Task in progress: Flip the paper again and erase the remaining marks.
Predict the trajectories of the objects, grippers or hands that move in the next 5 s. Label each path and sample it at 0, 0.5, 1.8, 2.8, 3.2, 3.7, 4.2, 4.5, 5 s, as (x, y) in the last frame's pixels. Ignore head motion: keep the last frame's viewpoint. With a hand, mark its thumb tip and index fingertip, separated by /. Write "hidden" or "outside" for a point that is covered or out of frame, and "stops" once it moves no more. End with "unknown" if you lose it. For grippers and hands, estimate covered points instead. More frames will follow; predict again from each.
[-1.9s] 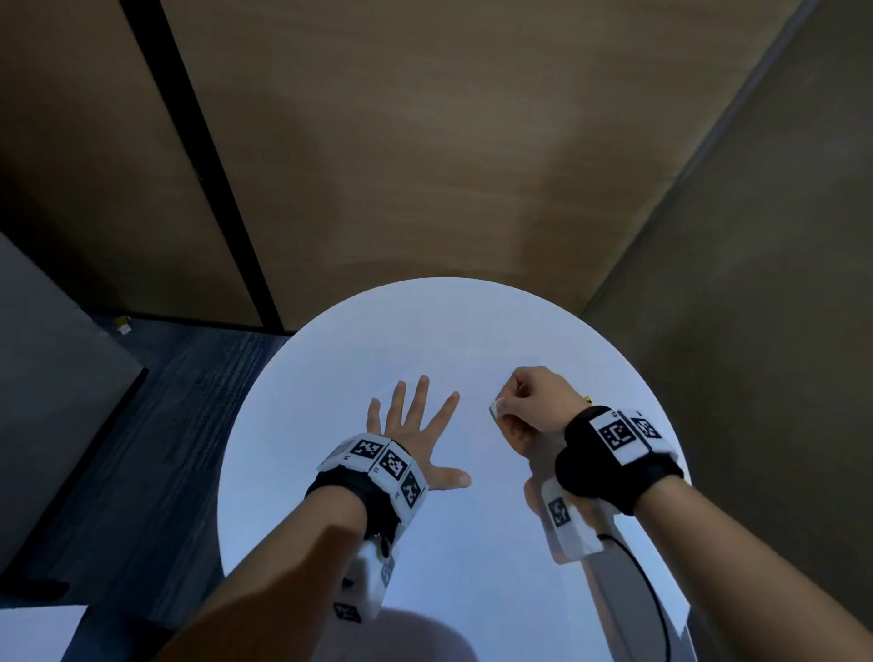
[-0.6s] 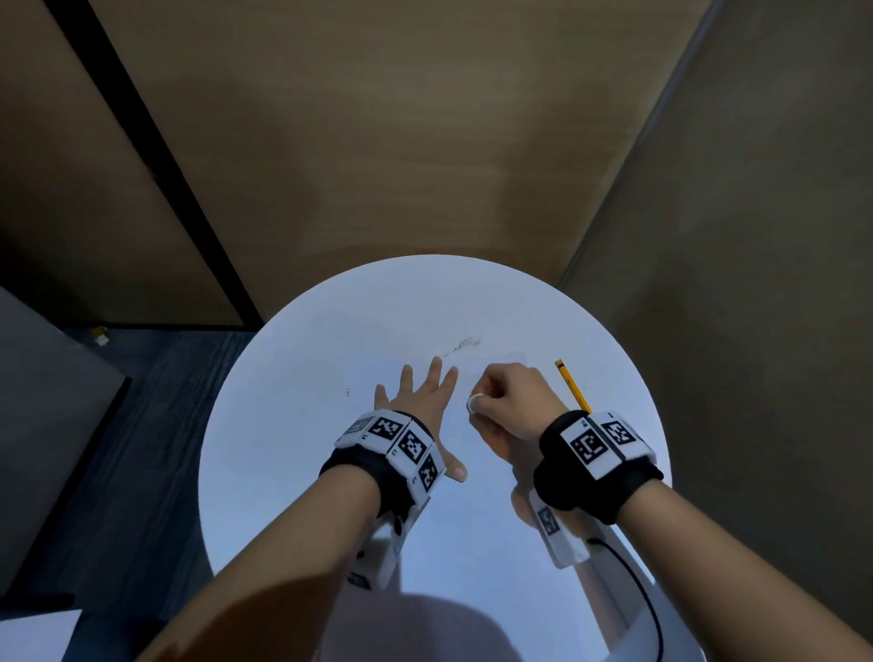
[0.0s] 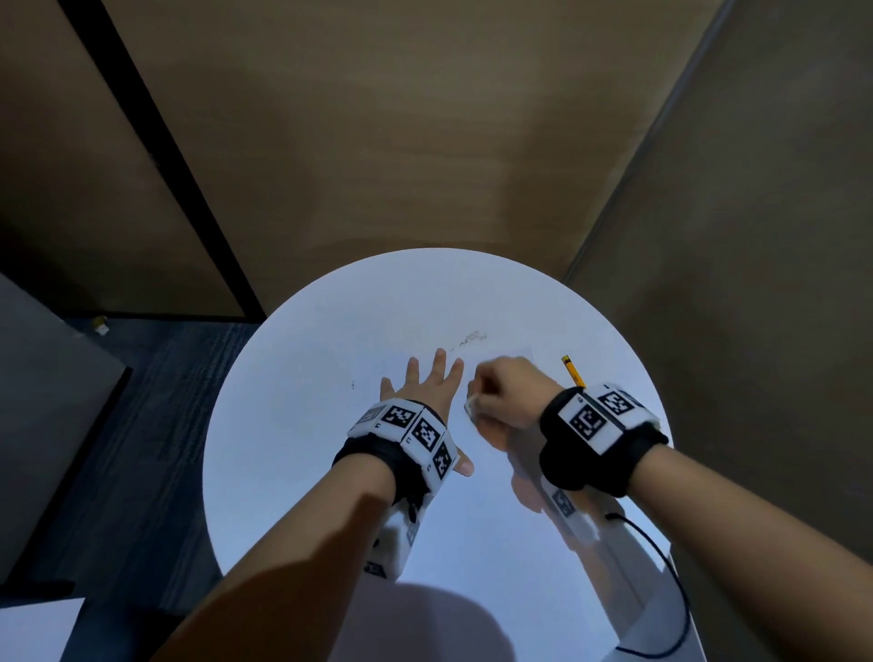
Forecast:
small white eraser: (469, 405) (469, 406) (480, 394) (488, 435) (490, 432) (494, 429) (497, 398) (495, 430) (496, 398)
left hand: (463, 473)/(459, 359) (464, 472)/(458, 358) (465, 473)/(460, 360) (463, 473)/(459, 359) (464, 473)/(460, 359) (465, 472)/(460, 359) (494, 452)/(481, 365) (503, 450)/(488, 367) (504, 450)/(487, 366)
right hand: (472, 398)/(477, 402) (471, 400)/(476, 403) (477, 389)/(487, 390) (486, 426)/(498, 427) (488, 426)/(499, 427) (492, 422)/(501, 424) (492, 394)/(505, 395) (495, 426)/(505, 424) (492, 394)/(503, 393)

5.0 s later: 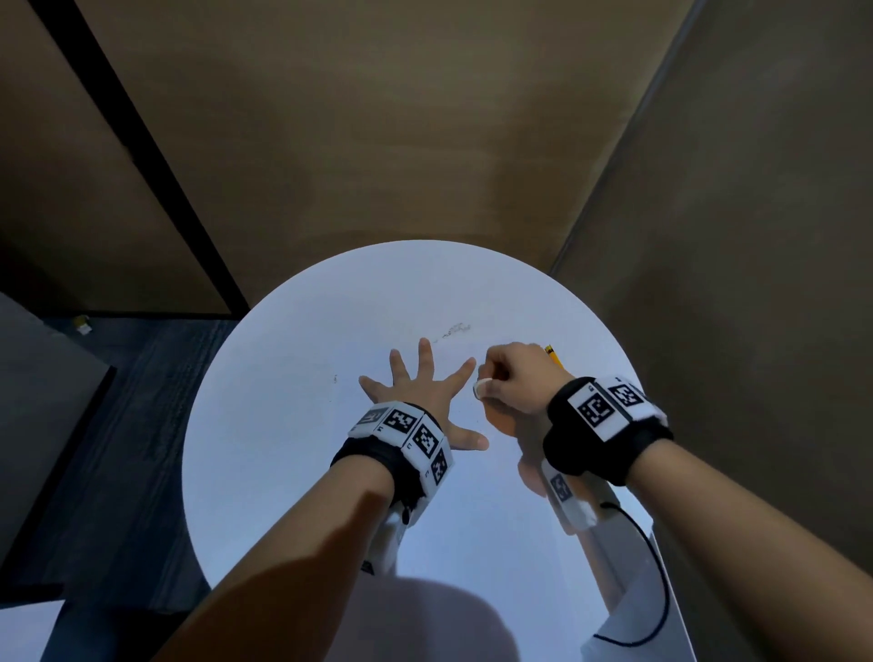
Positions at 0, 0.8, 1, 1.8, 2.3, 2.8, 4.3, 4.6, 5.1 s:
small white eraser: (479, 389) (486, 414) (483, 399) (480, 409) (440, 385) (428, 380) (429, 371) (434, 406) (428, 378)
left hand: (488, 441)/(471, 358) (473, 441)/(476, 371) (474, 440)/(475, 368) (443, 432)/(410, 360) (439, 447)/(405, 364) stops
right hand: (475, 385)/(486, 384) (483, 409)/(492, 409) (483, 392)/(494, 392) (477, 402)/(494, 400) (438, 382)/(453, 378) (423, 376)/(438, 371) (429, 368)/(440, 365) (433, 403)/(446, 398) (426, 374)/(435, 371)

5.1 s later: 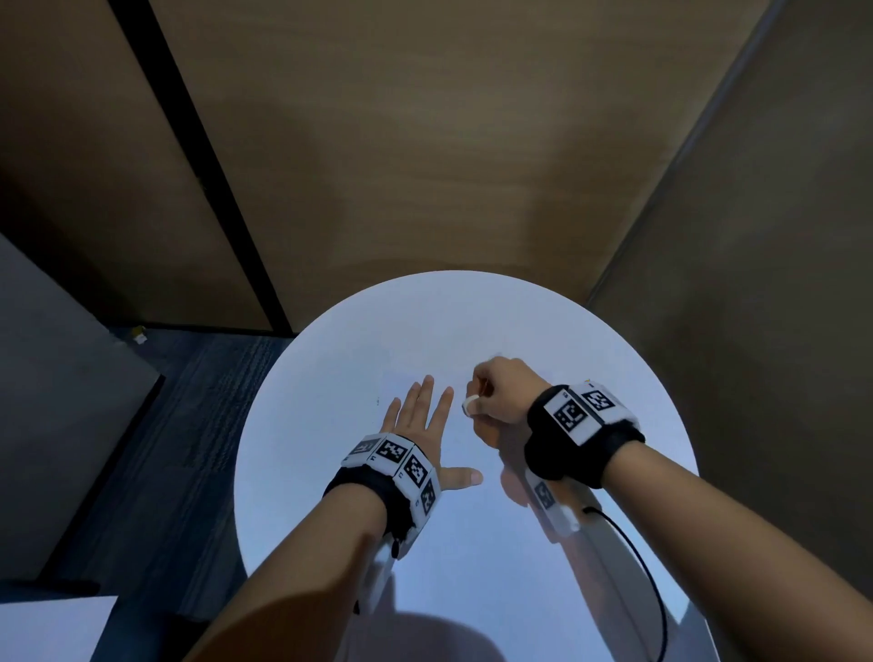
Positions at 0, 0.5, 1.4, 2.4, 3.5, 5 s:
small white eraser: (468, 405) (468, 390) (467, 390) (484, 382) (488, 392) (505, 386)
right hand: (466, 401)/(475, 398) (467, 387)/(478, 384) (465, 384)/(474, 384) (484, 376)/(492, 377) (486, 385)/(499, 389) (501, 382)/(513, 384)

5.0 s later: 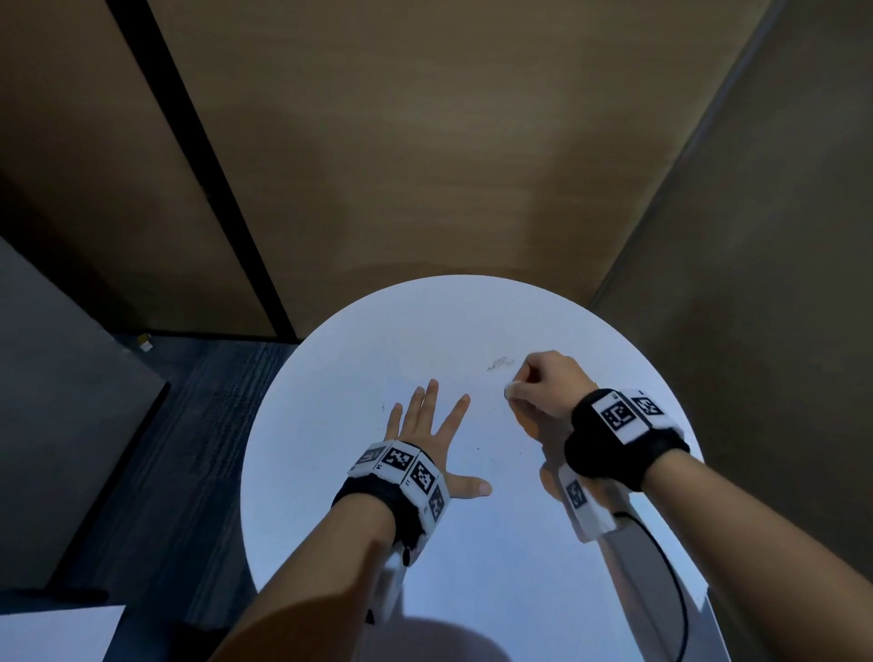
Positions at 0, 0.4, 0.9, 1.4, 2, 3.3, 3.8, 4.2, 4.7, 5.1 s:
small white eraser: (510, 390) (520, 415) (515, 394) (506, 395) (507, 422) (501, 408) (499, 414) (498, 392) (532, 423) (488, 386)
left hand: (484, 489)/(466, 395) (485, 492)/(466, 397) (488, 460)/(493, 380) (486, 438)/(501, 375) (486, 439)/(497, 372) (495, 441)/(489, 371) (493, 441)/(488, 372) (496, 442)/(489, 371) (474, 431)/(465, 385) (487, 464)/(478, 378)
right hand: (506, 387)/(519, 389) (515, 412)/(530, 413) (511, 388)/(526, 387) (505, 389)/(517, 391) (512, 411)/(520, 417) (500, 404)/(513, 404) (498, 403)/(505, 401) (499, 385)/(508, 390) (531, 421)/(538, 420) (490, 375)/(492, 377)

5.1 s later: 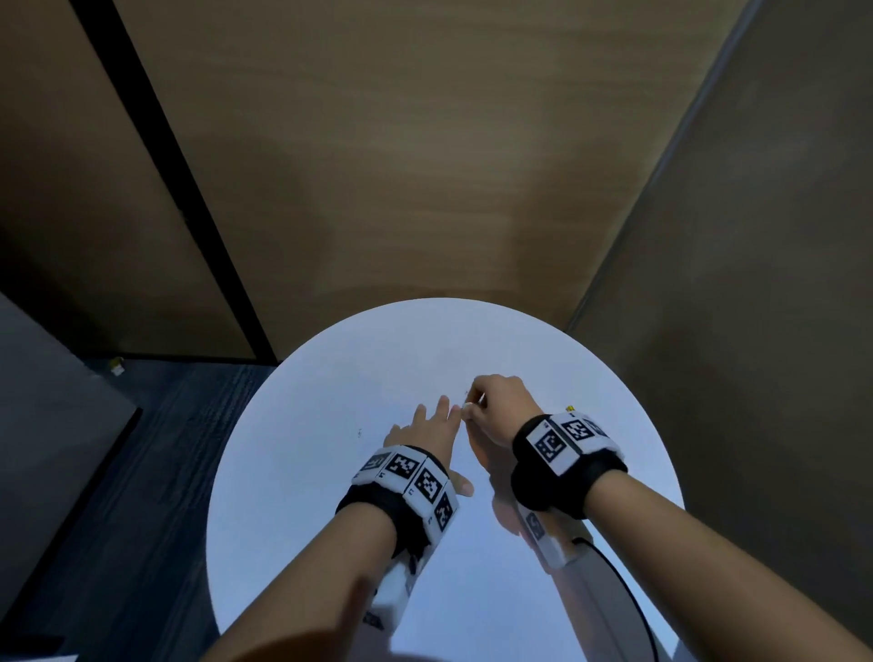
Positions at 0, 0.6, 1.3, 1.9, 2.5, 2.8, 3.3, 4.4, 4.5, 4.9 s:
small white eraser: (465, 410) (479, 440) (458, 408) (447, 438) (496, 440) (506, 458) (523, 490) (522, 489) (532, 468) (524, 467)
left hand: (464, 490)/(456, 402) (464, 487)/(445, 396) (470, 484)/(442, 391) (441, 491)/(444, 395) (439, 490)/(449, 395) (492, 481)/(480, 410) (516, 516)/(501, 412) (519, 510)/(501, 410) (525, 503)/(503, 411) (527, 504)/(513, 412)
right hand: (467, 399)/(469, 401) (478, 430)/(482, 429) (458, 399)/(462, 402) (450, 428)/(454, 431) (496, 436)/(511, 442) (547, 447)/(555, 452) (520, 479)/(531, 483) (520, 483)/(529, 487) (534, 465)/(542, 470) (526, 458)/(530, 464)

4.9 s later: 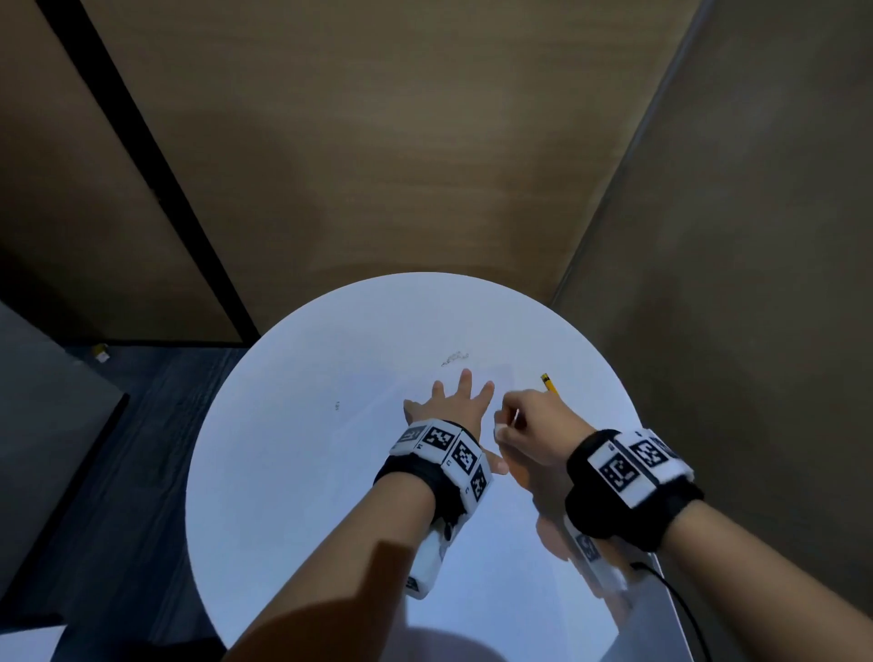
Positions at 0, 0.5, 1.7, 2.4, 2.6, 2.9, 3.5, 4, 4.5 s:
small white eraser: (498, 433) (494, 438) (510, 407) (507, 466) (503, 450) (513, 428) (501, 395) (508, 366) (521, 361)
left hand: (502, 468)/(490, 382) (500, 470)/(493, 383) (493, 438)/(490, 385) (505, 485)/(487, 380) (503, 487)/(487, 381) (491, 430)/(488, 381) (498, 438)/(493, 376) (498, 438)/(488, 370) (493, 418)/(482, 390)
right hand: (500, 424)/(504, 430) (494, 428)/(498, 429) (510, 396)/(516, 401) (505, 453)/(517, 464) (504, 441)/(510, 451) (513, 420)/(518, 425) (500, 384)/(504, 389) (510, 356)/(510, 360) (522, 351)/(524, 357)

